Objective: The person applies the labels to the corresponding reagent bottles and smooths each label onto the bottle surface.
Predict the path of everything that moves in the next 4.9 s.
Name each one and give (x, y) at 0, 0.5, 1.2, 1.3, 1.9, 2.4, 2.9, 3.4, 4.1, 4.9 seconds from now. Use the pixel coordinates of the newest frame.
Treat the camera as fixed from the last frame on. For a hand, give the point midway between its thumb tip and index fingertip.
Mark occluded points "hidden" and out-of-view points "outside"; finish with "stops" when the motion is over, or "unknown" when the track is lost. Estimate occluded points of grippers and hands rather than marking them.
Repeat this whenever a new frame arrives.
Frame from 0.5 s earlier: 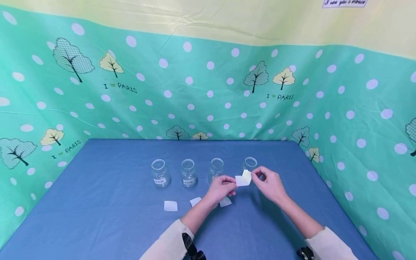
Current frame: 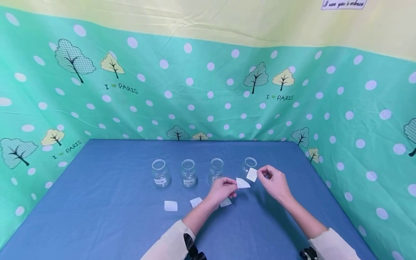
white adhesive label with writing: (252, 175) (253, 174) (251, 175) (250, 175) (249, 176) (248, 176) (248, 177) (245, 178) stops
white label backing paper: (242, 183) (251, 191) (250, 198) (250, 198) (247, 199) stops
left hand: (237, 187) (246, 195) (246, 201) (246, 201) (241, 200) (238, 197) (239, 187) (241, 180) (239, 180) (236, 180)
right hand: (257, 174) (257, 174) (255, 174) (255, 175) (254, 175) (253, 176) (252, 177) (247, 180) (243, 184) (246, 182)

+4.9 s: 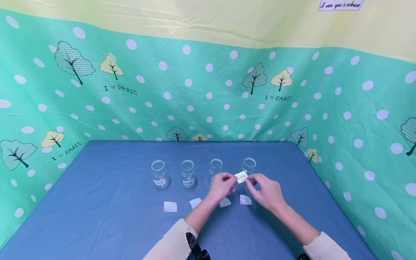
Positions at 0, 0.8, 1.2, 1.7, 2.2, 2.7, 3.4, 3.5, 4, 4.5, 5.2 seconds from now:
white adhesive label with writing: (241, 177) (244, 180) (244, 180) (247, 182) (249, 180) (250, 180) stops
left hand: (235, 181) (238, 183) (238, 182) (240, 185) (243, 183) (242, 183) (241, 181) (241, 181) (240, 178) (241, 173) (239, 173)
right hand: (245, 182) (247, 178) (247, 179) (249, 184) (252, 183) (252, 182) (251, 181) (251, 181) (252, 179) stops

